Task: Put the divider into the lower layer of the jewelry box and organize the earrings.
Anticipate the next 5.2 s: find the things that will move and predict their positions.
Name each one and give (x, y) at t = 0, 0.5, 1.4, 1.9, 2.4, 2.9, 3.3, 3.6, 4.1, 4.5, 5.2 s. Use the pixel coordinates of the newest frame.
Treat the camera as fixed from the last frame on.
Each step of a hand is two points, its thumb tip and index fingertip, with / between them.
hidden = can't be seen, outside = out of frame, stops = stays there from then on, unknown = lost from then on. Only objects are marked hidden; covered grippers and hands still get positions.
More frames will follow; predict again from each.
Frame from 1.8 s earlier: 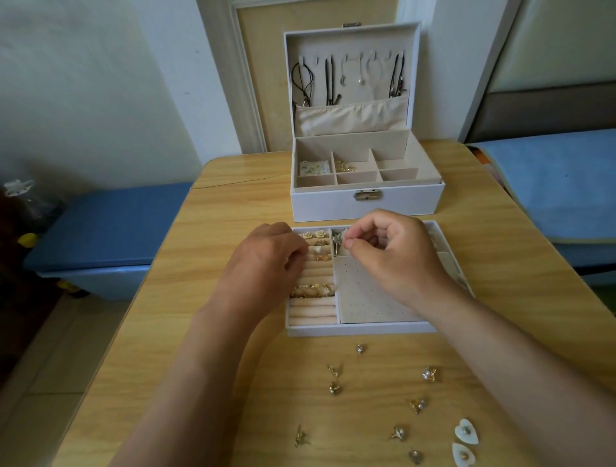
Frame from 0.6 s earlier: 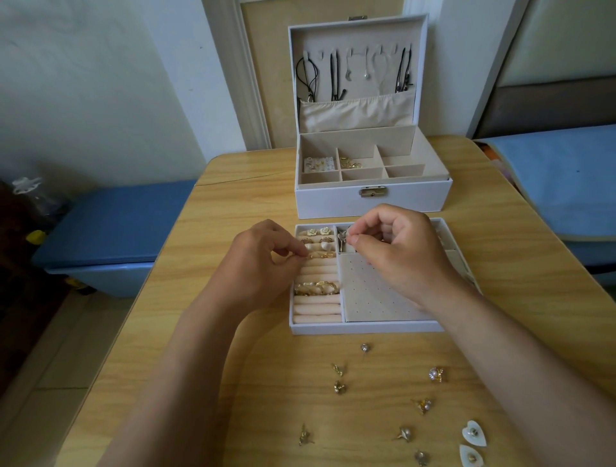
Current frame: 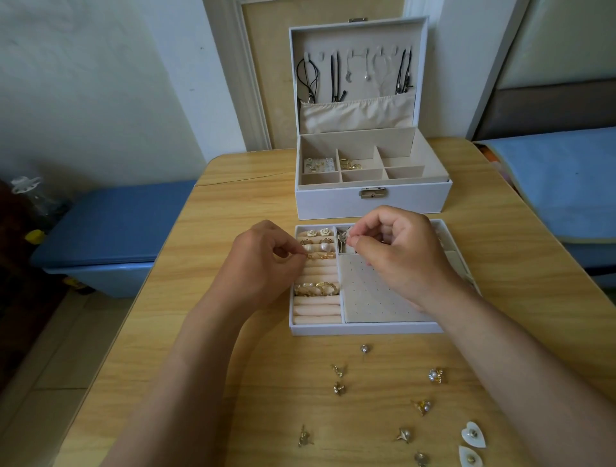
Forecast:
gold crystal stud earring: (424, 406) (424, 406) (424, 406) (424, 406) (424, 406) (424, 406) (424, 406) (424, 406) (424, 406) (422, 408) (411, 393)
left hand: (301, 253)/(305, 252) (312, 253)/(305, 252) (307, 248)/(299, 252) (307, 250)/(301, 255) (305, 245)/(301, 253) (294, 259)/(299, 260) (330, 341)/(343, 337) (328, 370)/(343, 357) (324, 374)/(341, 372) (337, 391)/(352, 386) (376, 379)/(366, 374)
right hand: (350, 238)/(349, 237) (350, 237)/(349, 237) (338, 253)/(321, 247) (340, 255)/(320, 249) (342, 254)/(319, 245) (359, 259)/(340, 261) (394, 328)/(382, 336) (403, 346)/(390, 355) (426, 372)/(411, 383) (430, 403)/(402, 404) (413, 391)/(402, 393)

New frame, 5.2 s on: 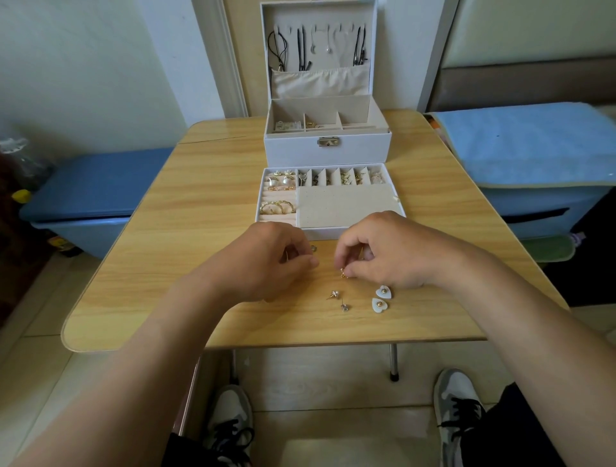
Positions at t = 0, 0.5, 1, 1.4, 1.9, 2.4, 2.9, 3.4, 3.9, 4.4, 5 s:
gold crystal stud earring: (363, 261) (363, 261) (363, 263) (363, 248) (348, 225) (307, 185) (281, 188) stops
gold crystal stud earring: (344, 272) (347, 274) (347, 274) (347, 254) (300, 195) (268, 186) (277, 196) (273, 185) hidden hidden (272, 175)
left hand: (317, 259)/(311, 260) (328, 262)/(322, 264) (342, 266)/(351, 256) (344, 254)/(348, 255) (297, 199)/(296, 196) (264, 181)/(267, 183) (273, 185)/(275, 193) (268, 177)/(270, 185) (260, 173)/(264, 176) (260, 182)/(265, 187) (271, 173)/(270, 182)
right hand: (344, 267)/(336, 269) (368, 247)/(356, 248) (365, 260)/(360, 261) (365, 250)/(363, 243) (353, 232)/(343, 221) (311, 192)/(309, 185) (283, 189)/(281, 187) (284, 190)/(282, 189) (288, 184)/(280, 183) (287, 183)/(278, 183) (276, 177)/(269, 177)

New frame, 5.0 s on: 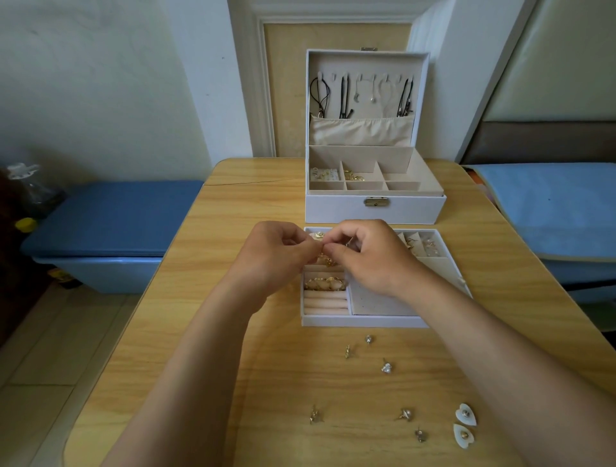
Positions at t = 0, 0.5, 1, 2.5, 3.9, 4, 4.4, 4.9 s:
gold crystal stud earring: (321, 245) (313, 250) (317, 258) (323, 259) hidden hidden (321, 263) (321, 263)
left hand: (320, 243)/(318, 253) (303, 250)/(313, 248) (311, 257)/(315, 258) (315, 256)/(317, 261) (364, 293)/(369, 297) (376, 318)/(384, 319) (448, 408)/(456, 404) (468, 443)/(479, 434)
right hand: (324, 246)/(318, 248) (332, 244)/(329, 248) (336, 258)/(328, 258) (332, 260)/(327, 260) (385, 297)/(386, 297) (396, 311)/(398, 310) (450, 380)/(442, 378) (464, 412)/(462, 409)

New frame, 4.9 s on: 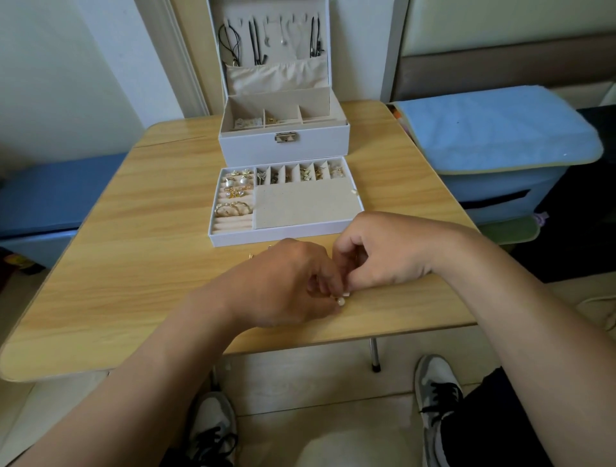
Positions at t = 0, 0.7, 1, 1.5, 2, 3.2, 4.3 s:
white heart earring: (346, 293) (312, 230) (295, 200) (265, 184) (238, 195) stops
white heart earring: (341, 301) (277, 210) (216, 182) (220, 185) (226, 200) stops
left hand: (338, 305)/(347, 298) (270, 208)/(273, 208) (203, 180)/(215, 179) (217, 188)/(221, 188) (225, 192)/(227, 192) (234, 193)/(226, 199) (228, 200)/(223, 200)
right hand: (340, 286)/(338, 284) (317, 227)/(319, 226) (299, 201)/(302, 200) (275, 187)/(260, 179) (241, 192)/(236, 190) (238, 199)/(241, 198) (241, 200)/(242, 199)

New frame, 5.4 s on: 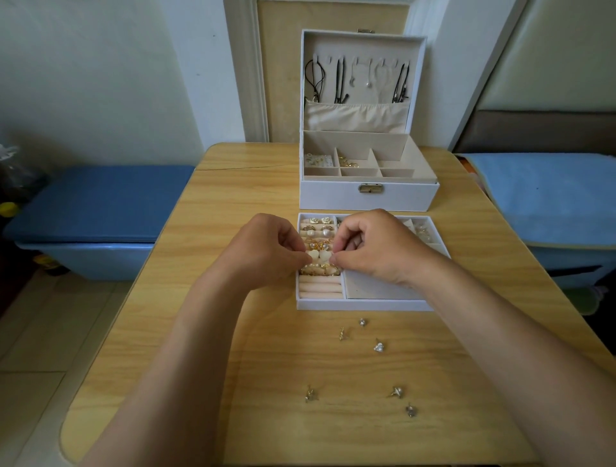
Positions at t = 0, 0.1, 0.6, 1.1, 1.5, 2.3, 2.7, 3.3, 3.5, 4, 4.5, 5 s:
small crystal stud earring: (379, 346) (379, 346) (379, 346) (382, 348) (395, 333) (397, 343) (404, 340) (409, 347) (396, 321) (341, 251) (328, 261) (329, 263)
round silver stud earring: (363, 322) (363, 322) (363, 322) (363, 322) (363, 322) (377, 325) (384, 327) stops
silver crystal stud earring: (398, 392) (398, 392) (398, 392) (398, 392) (398, 392) (398, 392) (398, 392) (402, 389) (367, 305) (334, 280) (307, 260) (309, 262)
left hand: (311, 257)/(302, 255) (310, 256)/(302, 256) (338, 306)/(342, 302) (370, 332)/(377, 325) (373, 328)/(368, 327) (367, 337)/(384, 335) (386, 378)/(401, 374) (398, 388)/(411, 387) (361, 308)/(369, 305) (307, 257)/(307, 252) (306, 262)/(308, 254) (304, 258)/(313, 254)
right hand: (330, 261)/(335, 255) (330, 260)/(337, 255) (383, 309)/(384, 308) (381, 349)/(387, 351) (395, 332)/(392, 333) (398, 341)/(396, 341) (407, 338)/(403, 339) (412, 344)/(409, 346) (402, 322)/(397, 320) (341, 248)/(338, 247) (329, 260)/(327, 257) (330, 259)/(329, 261)

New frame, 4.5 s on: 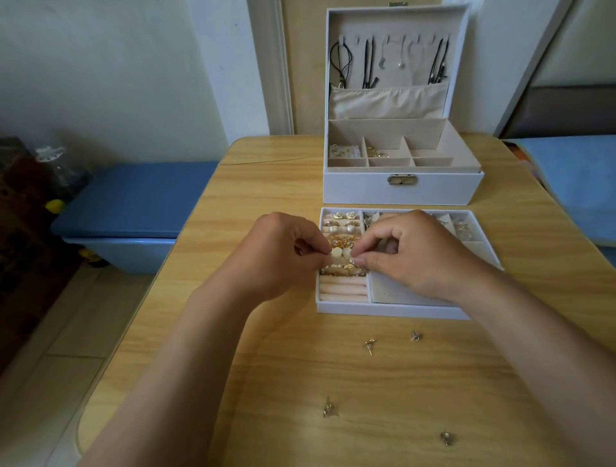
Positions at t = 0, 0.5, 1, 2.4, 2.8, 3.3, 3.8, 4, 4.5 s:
left hand: (327, 260)/(329, 252) (325, 256)/(335, 252) (324, 257)/(332, 254) (331, 260)/(338, 254) (332, 259)/(338, 253) (328, 259)/(331, 258) (329, 253)/(334, 250) (330, 253)/(339, 249) (313, 244)/(323, 244)
right hand: (353, 259)/(350, 256) (354, 258)/(353, 260) (354, 259)/(355, 259) (354, 258)/(356, 260) (352, 260)/(353, 262) (355, 260)/(355, 263) (362, 251)/(352, 253) stops

